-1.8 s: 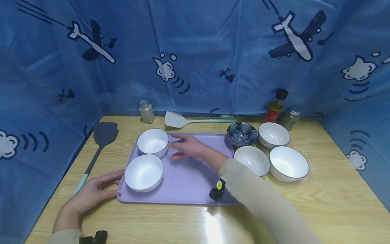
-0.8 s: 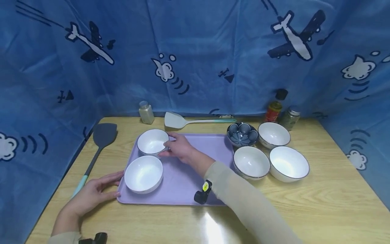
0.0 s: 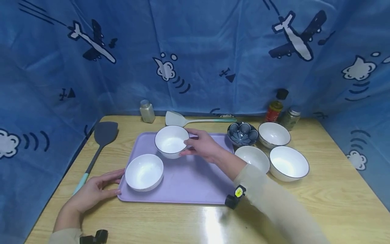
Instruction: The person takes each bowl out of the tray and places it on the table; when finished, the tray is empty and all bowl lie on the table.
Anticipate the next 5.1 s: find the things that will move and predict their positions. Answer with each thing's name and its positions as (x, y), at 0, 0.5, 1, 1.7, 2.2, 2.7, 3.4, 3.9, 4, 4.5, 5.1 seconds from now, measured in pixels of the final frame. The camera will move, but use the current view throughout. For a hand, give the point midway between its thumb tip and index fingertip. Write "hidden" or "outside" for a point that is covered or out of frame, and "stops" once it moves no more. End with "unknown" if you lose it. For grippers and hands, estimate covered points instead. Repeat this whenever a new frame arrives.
white bowl with dark rim: (172, 141) (187, 149) (201, 159) (217, 180) (234, 187) (249, 193) (260, 198) (264, 199) (264, 198) (264, 201) (266, 204)
right hand: (185, 135) (199, 141) (212, 149) (225, 167) (241, 173) (253, 178) (261, 182) (265, 182) (266, 181) (266, 183) (271, 179)

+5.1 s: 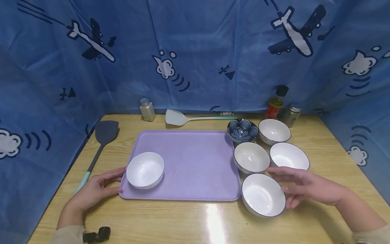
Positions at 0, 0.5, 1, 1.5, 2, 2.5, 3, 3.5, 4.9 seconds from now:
plain white bowl: (145, 171) (145, 171) (145, 171) (145, 171) (145, 171) (145, 171) (155, 168) (180, 163) (288, 175)
right hand: (271, 176) (270, 166) (231, 158) (194, 155) (165, 155) (159, 159) (168, 156) (191, 150) (289, 157)

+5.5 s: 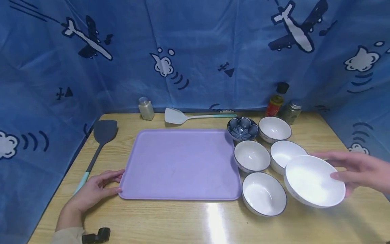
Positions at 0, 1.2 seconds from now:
plain white bowl: (314, 181) (314, 200)
right hand: (313, 162) (313, 180)

